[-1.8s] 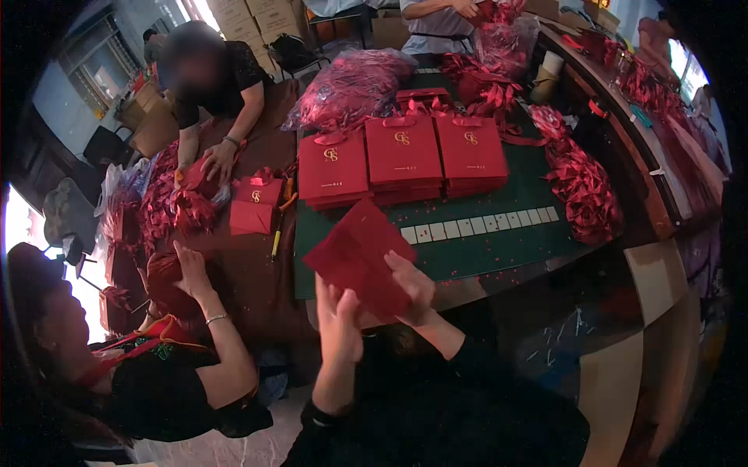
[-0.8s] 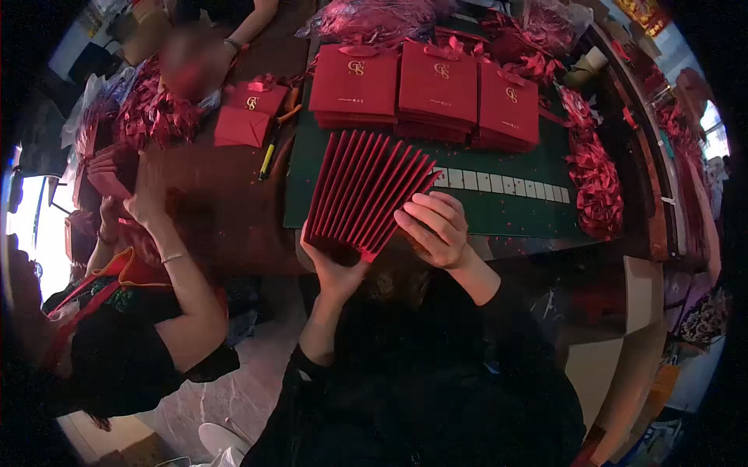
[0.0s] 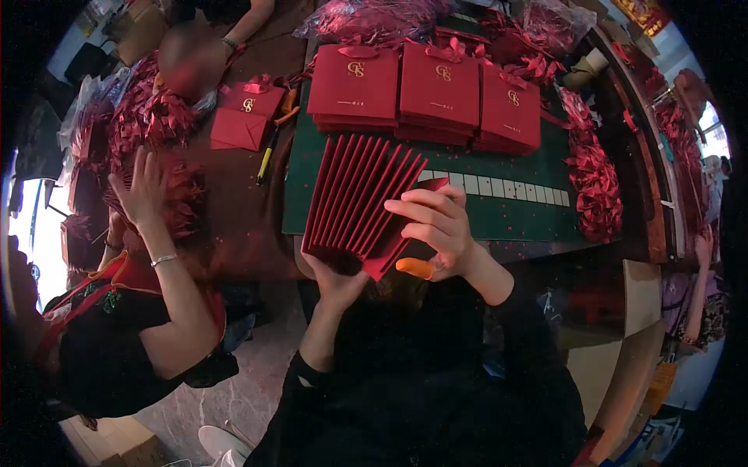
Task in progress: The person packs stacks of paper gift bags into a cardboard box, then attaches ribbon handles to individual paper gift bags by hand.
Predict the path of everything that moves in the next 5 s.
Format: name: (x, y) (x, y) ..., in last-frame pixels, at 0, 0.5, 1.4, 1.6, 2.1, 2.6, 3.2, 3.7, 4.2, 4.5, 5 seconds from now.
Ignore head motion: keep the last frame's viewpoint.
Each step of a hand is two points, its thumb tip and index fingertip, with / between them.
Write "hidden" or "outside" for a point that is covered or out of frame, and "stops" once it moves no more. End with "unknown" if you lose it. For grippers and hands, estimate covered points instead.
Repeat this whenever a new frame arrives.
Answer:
thick stack of red paper gift bags: (365, 203) (359, 198) (363, 201) (364, 200) (365, 201) (367, 200) (366, 200) (366, 194) (374, 196) (407, 177) (421, 264)
thin stack of red paper gift bags: hidden hidden hidden hidden hidden hidden hidden hidden (341, 197) (353, 192) (318, 191)
left hand: (380, 257)/(315, 227) (371, 259)/(300, 229) (374, 259)/(317, 232) (376, 259)/(316, 231) (379, 258)/(315, 226) (381, 261)/(316, 226) (378, 260)/(316, 226) (380, 264)/(315, 224) (377, 262)/(314, 223) (345, 263)/(316, 210) (307, 222)/(299, 210)
right hand: (398, 263)/(409, 235) (403, 259)/(392, 228) (393, 263)/(393, 228) (393, 259)/(395, 228) (384, 259)/(386, 221) (376, 262)/(374, 215) (369, 258)/(374, 219) (361, 258)/(366, 215) (394, 262)/(359, 224) (381, 231)/(366, 230) (441, 262)/(445, 249)

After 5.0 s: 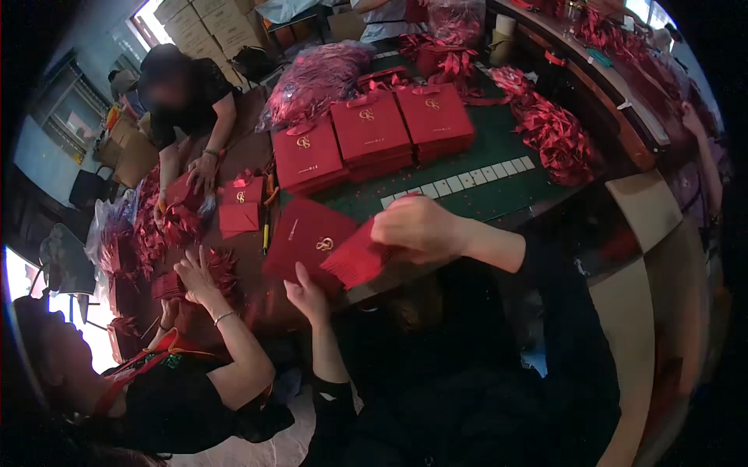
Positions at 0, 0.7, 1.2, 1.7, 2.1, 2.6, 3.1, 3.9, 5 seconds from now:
thick stack of red paper gift bags: (360, 255) (403, 216) (403, 216) (402, 215) (402, 215) (416, 231) (452, 191) stops
thin stack of red paper gift bags: (306, 242) (304, 266) (526, 223) hidden hidden hidden hidden hidden hidden
red paper gift bag with gold logo: hidden hidden hidden hidden hidden hidden hidden (391, 189) (367, 238)
left hand: (304, 267)/(298, 261) (286, 303)/(281, 289) (440, 306)/(421, 239) (396, 244)/(369, 221) (407, 277)/(405, 270) (396, 251)/(406, 252) (431, 202)/(404, 186) (401, 243)/(383, 221) (377, 274)/(376, 251)
right hand: (390, 253)/(380, 240) (402, 194)/(431, 168) (558, 232)/(540, 172) unknown

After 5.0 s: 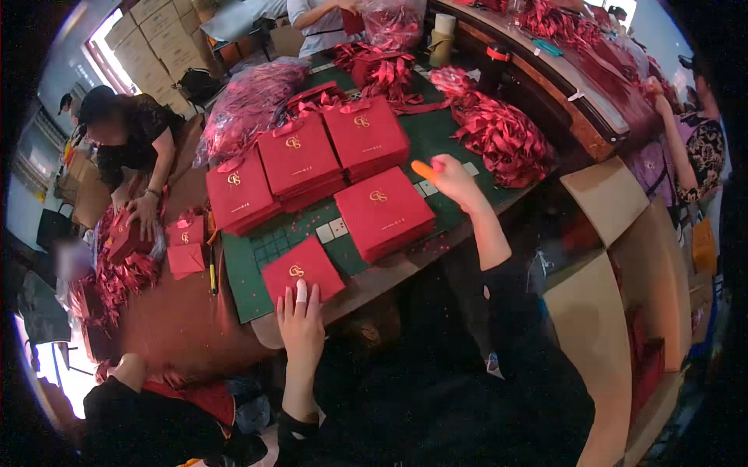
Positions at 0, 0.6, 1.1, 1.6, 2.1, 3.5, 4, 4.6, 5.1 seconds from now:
thick stack of red paper gift bags: (385, 214) (311, 249) (286, 253) stops
red paper gift bag with gold logo: (303, 274) (236, 316) (258, 327) (392, 252) (396, 265) (397, 261) (401, 272) (412, 283) (386, 299)
red satin ribbon handle: hidden (420, 259) (420, 259) (475, 255) (468, 266) hidden hidden hidden (367, 302)
left hand: (318, 309)/(313, 287) (237, 365)/(225, 350) (273, 379)/(254, 358) (423, 281)/(417, 259) (396, 265)/(369, 238) (365, 267)/(361, 256) (369, 271)/(365, 257) (382, 280)/(385, 264) (364, 281)/(364, 277)
right hand: (419, 172)/(433, 172) (323, 233)/(353, 232) (304, 230)/(332, 231) (472, 215)/(461, 203) (408, 256)/(403, 249) (391, 269)/(389, 263) (391, 265)/(391, 275) (393, 283)/(401, 278) (392, 267)/(394, 259)

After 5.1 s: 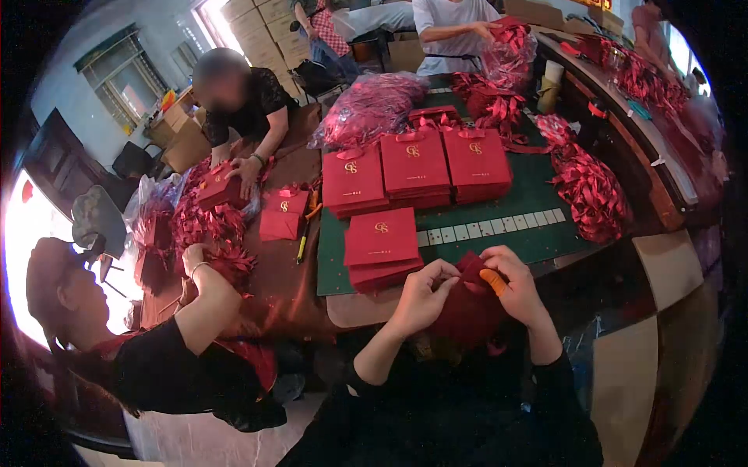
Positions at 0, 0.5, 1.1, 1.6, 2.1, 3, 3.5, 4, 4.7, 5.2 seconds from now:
red paper gift bag with gold logo: (470, 301) (477, 299) (476, 295) (481, 271) (473, 260) (476, 256) (472, 255) (470, 253) (468, 248) (476, 256)
red satin ribbon handle: (471, 284) (460, 279) (448, 256) (449, 244) (478, 277) (481, 244) (479, 240) (475, 243) (467, 252) (480, 262)
left hand: (455, 281)/(456, 278) (445, 271)/(447, 270) (431, 263)/(402, 235) (452, 283)/(453, 280) (439, 270)/(446, 265) (437, 276)/(451, 268) (433, 273)/(447, 264) (433, 278)/(442, 268) (437, 280)/(439, 270) (438, 284)/(442, 275)
right hand: (483, 274)/(486, 268) (481, 265)/(487, 260) (488, 260)/(492, 258) (491, 268)/(503, 244) (528, 332)/(512, 349) (478, 276)/(477, 269) (484, 266)/(485, 264) (461, 280)/(467, 276) (452, 282)/(460, 281) (465, 297)/(477, 273)

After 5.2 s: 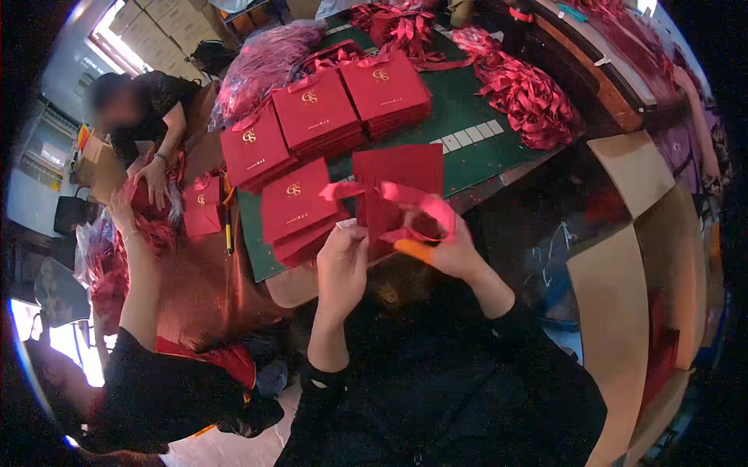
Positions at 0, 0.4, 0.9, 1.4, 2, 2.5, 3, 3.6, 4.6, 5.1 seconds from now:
red paper gift bag with gold logo: (399, 196) (389, 200) (390, 211) (443, 174) (434, 197) (418, 208) (418, 246) (410, 234) (415, 253) (414, 247)
red satin ribbon handle: (411, 198) (386, 202) (343, 222) (394, 170) (429, 136) hidden hidden hidden hidden hidden
red satin ribbon handle: hidden hidden hidden hidden hidden (506, 43) (480, 253) (404, 235) (403, 238) (416, 241)
left hand: (363, 240)/(364, 228) (343, 244)/(345, 240) (296, 238)/(301, 230) (337, 251)/(292, 221) (429, 175)/(422, 148) (400, 186)/(387, 178) (382, 239)/(372, 220) (387, 244)/(381, 226) (396, 241)/(398, 233) (391, 242)/(393, 236)
right hand: (399, 246)/(405, 216) (425, 215)/(410, 212) (428, 220)/(413, 218) (474, 194)/(468, 165) (500, 98)/(501, 102) outside (483, 218)/(495, 171) (408, 239)/(411, 233) (408, 240)/(410, 235) (422, 218)/(433, 204)

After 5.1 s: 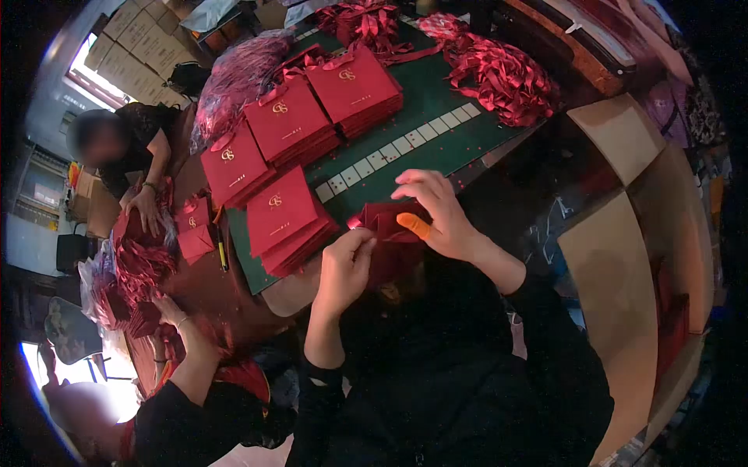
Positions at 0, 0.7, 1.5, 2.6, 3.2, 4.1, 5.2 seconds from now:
red paper gift bag with gold logo: (393, 243) (385, 254) (385, 226) (382, 218) (369, 215) (390, 231) (412, 61)
red satin ribbon handle: (395, 237) (350, 223) (394, 245) (390, 200) (392, 203) (382, 191) hidden
left hand: (370, 241)/(371, 235) (297, 233)/(285, 216) (341, 239)/(341, 234) (354, 253)/(349, 236) (357, 258)/(358, 249) (366, 267)/(363, 260) (308, 242)/(272, 213)
right hand: (396, 214)/(406, 198) (392, 214)/(396, 212) (441, 305)/(430, 305) (385, 246)/(378, 236) (374, 258)/(383, 255) (432, 248)/(418, 224) (429, 52)/(436, 46)

